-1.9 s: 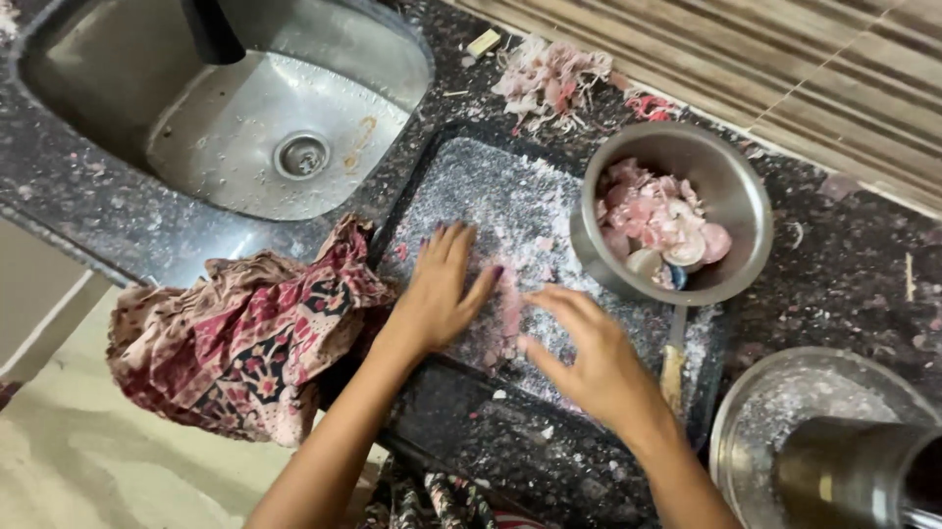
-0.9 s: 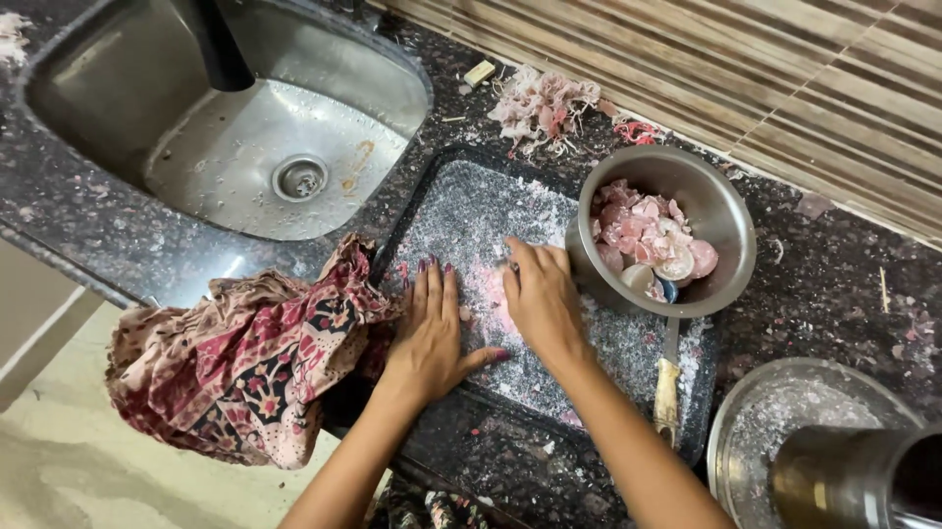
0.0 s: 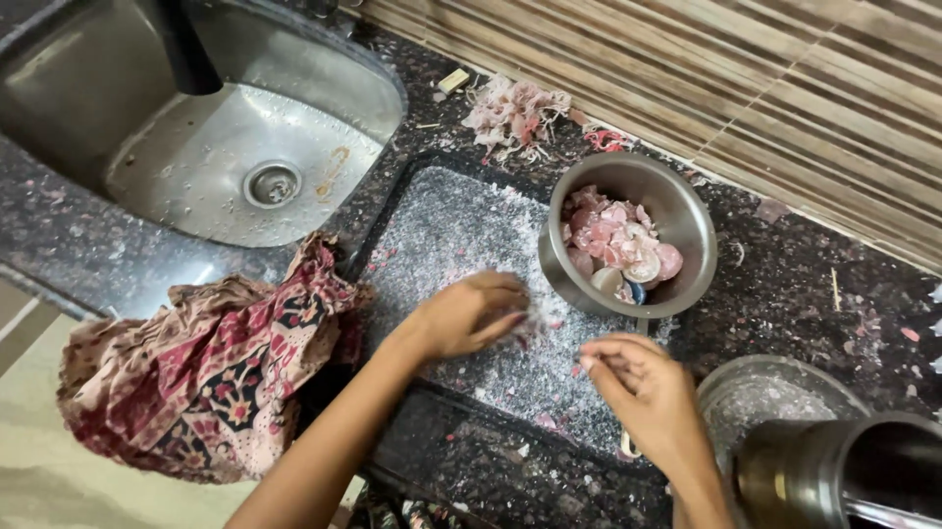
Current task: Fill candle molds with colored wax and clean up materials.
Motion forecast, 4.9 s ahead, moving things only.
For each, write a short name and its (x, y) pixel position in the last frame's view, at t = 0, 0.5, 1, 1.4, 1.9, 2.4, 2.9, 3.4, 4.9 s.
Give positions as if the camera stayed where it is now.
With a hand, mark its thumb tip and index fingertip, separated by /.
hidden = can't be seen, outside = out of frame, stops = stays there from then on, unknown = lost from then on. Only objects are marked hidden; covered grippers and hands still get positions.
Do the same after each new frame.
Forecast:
small pile of pink wax shavings: (518, 323) (477, 309) (480, 291) (478, 325) stops
left hand: (518, 321)/(525, 307) (475, 347)/(403, 266) (450, 265)/(448, 229) (427, 313)/(408, 271) (405, 313)/(395, 272) (404, 302)/(405, 269) (393, 303)/(398, 273) (399, 304)/(404, 272) (572, 314)/(555, 258)
right hand: (589, 368)/(581, 354) (617, 246)/(613, 235) (474, 291)/(519, 255) (474, 376)/(505, 293) (433, 318)/(423, 281) (448, 346)/(467, 315) (473, 288)/(489, 313) (636, 201)/(658, 202) (600, 286)/(598, 265)

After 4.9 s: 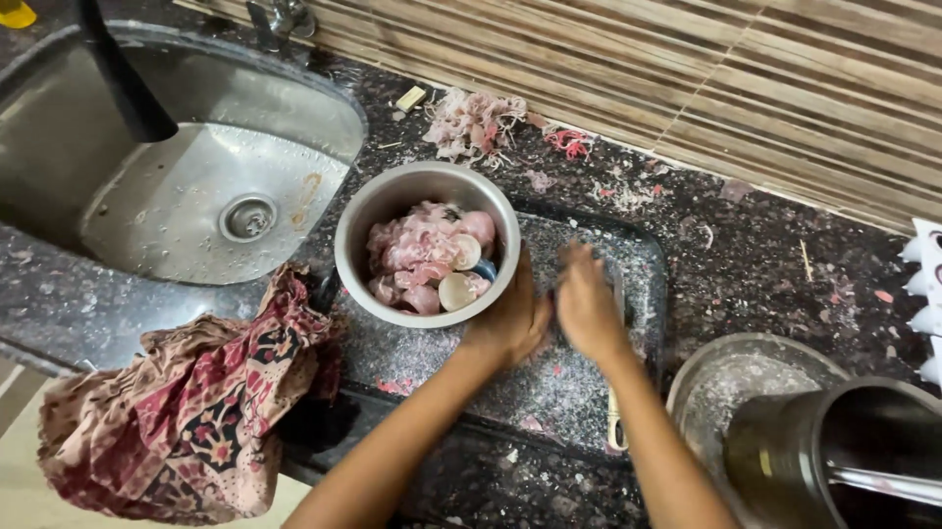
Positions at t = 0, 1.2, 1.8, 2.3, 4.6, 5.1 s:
left hand: (551, 305)/(528, 250) (482, 359)/(485, 316) (385, 352)/(427, 338) (404, 352)/(396, 322) unknown
right hand: (576, 273)/(574, 252) (494, 362)/(502, 303) (547, 325)/(537, 308) (470, 224)/(470, 215) outside unknown

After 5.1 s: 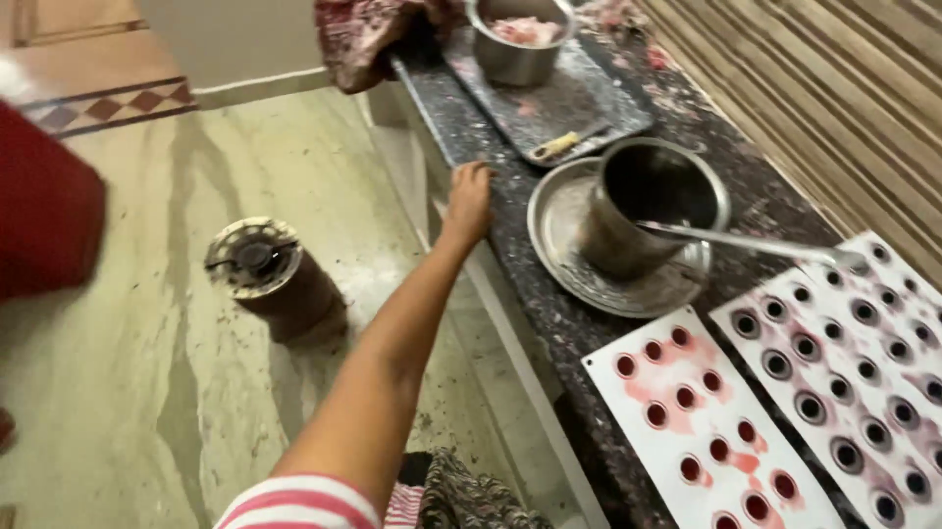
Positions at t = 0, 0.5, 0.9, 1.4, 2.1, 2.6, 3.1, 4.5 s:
gas lighter with red handle: outside (443, 471) (300, 299) (301, 268) (240, 285) (247, 280) (247, 279) (233, 275)
left hand: (479, 196)/(493, 171) (340, 290)/(336, 270) (250, 330)/(254, 327) (251, 284)/(250, 278) (245, 276)/(260, 269) (252, 272)/(265, 264) (243, 273)/(260, 264) (236, 268)/(253, 259)

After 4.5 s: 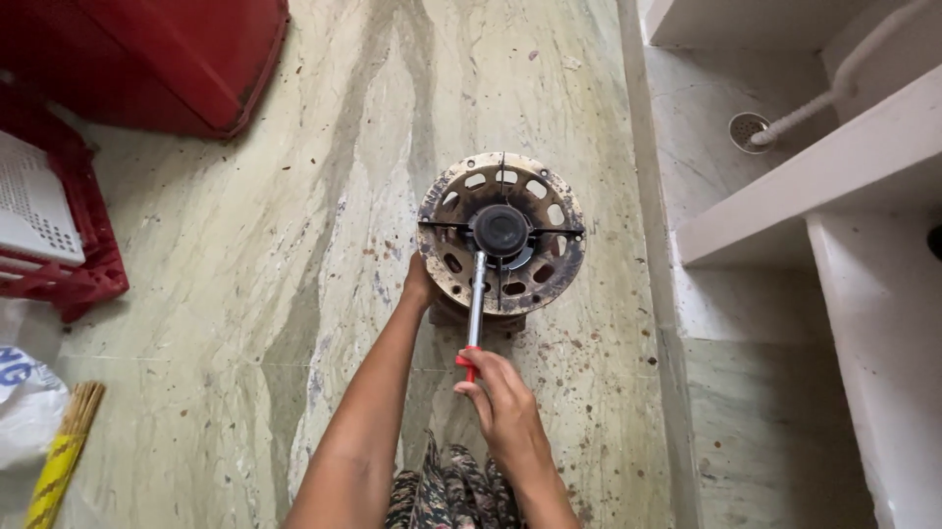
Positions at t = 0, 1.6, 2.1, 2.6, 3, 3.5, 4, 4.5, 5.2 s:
steel pot of pink wax scraps: outside outside outside outside outside outside (623, 268) (516, 285) (498, 279)
gas lighter with red handle: (475, 313) hidden (672, 491) outside outside stops
left hand: (429, 243)/(449, 238) (422, 247)/(438, 242) (344, 337)/(341, 328) (398, 322)/(404, 307) outside outside (540, 279)/(513, 268) (468, 311)/(454, 303) (502, 315)/(496, 305)

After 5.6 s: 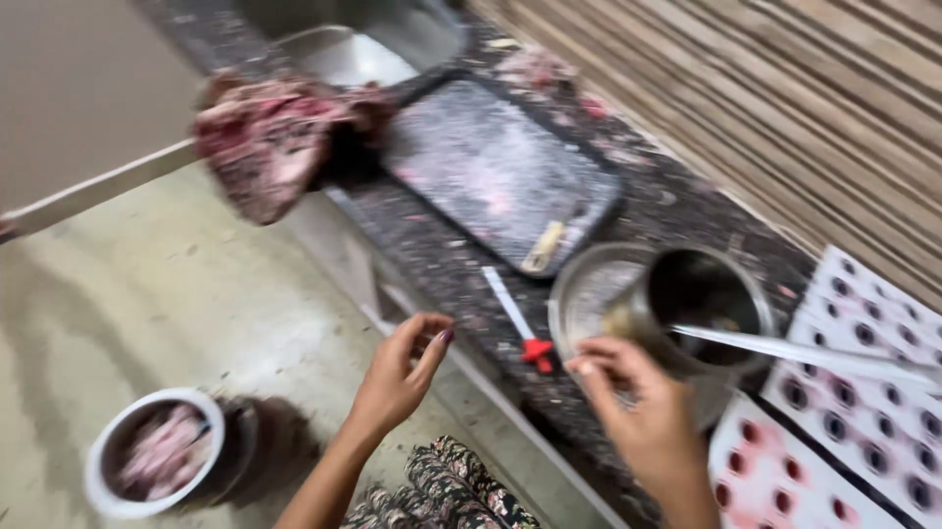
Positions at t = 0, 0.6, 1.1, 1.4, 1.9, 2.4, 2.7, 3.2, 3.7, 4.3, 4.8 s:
steel ladle: (802, 353) (769, 367) (758, 405) (763, 440) (819, 475) outside outside outside outside outside outside
left hand: (445, 337)/(448, 325) (613, 269)/(614, 269) (598, 262)/(602, 261) (601, 262)/(611, 257) (641, 266)/(650, 259) (707, 295)/(717, 283) (885, 461)/(912, 444) outside outside outside outside
right hand: (584, 367)/(579, 347) (791, 399)/(791, 375) (825, 489)/(838, 467) outside/(846, 514) outside outside outside outside outside outside outside

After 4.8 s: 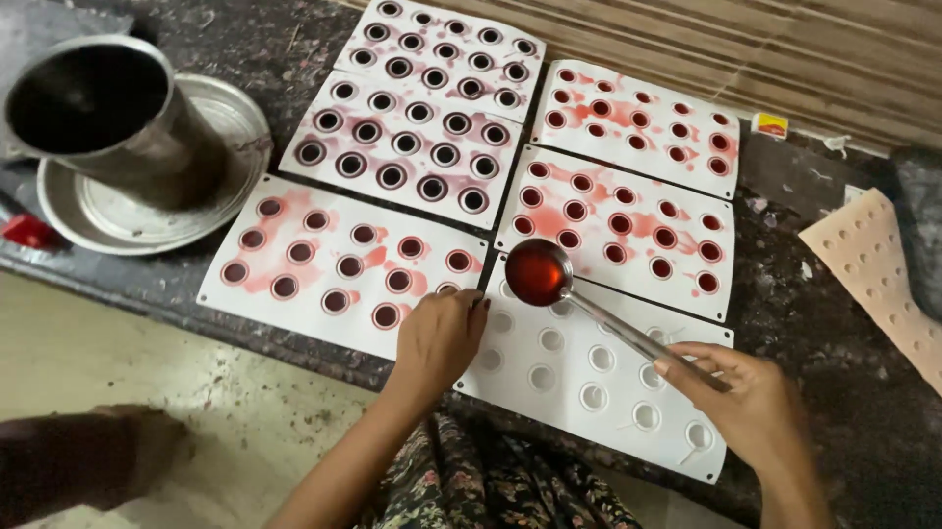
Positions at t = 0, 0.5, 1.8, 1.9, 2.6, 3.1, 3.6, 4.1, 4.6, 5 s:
steel ladle: (611, 319) (615, 307) (617, 307) (616, 308) (618, 329) (615, 345) (611, 349) (603, 354) (645, 336) (629, 292)
left hand: (482, 307)/(478, 302) (493, 292)/(486, 293) (491, 296)/(487, 294) (492, 296)/(487, 293) (493, 297)/(489, 294) (489, 297)/(492, 292) (492, 298)/(495, 291) (490, 297)/(498, 292) (485, 291)/(489, 284) (376, 294)/(376, 277)
right hand: (667, 374)/(671, 354) (667, 350)/(677, 334) (662, 349)/(681, 325) (663, 352)/(683, 328) (665, 375)/(682, 352) (667, 391)/(681, 370) (669, 399)/(686, 376) (665, 405)/(682, 383) (696, 399)/(707, 377) (674, 350)/(684, 330)

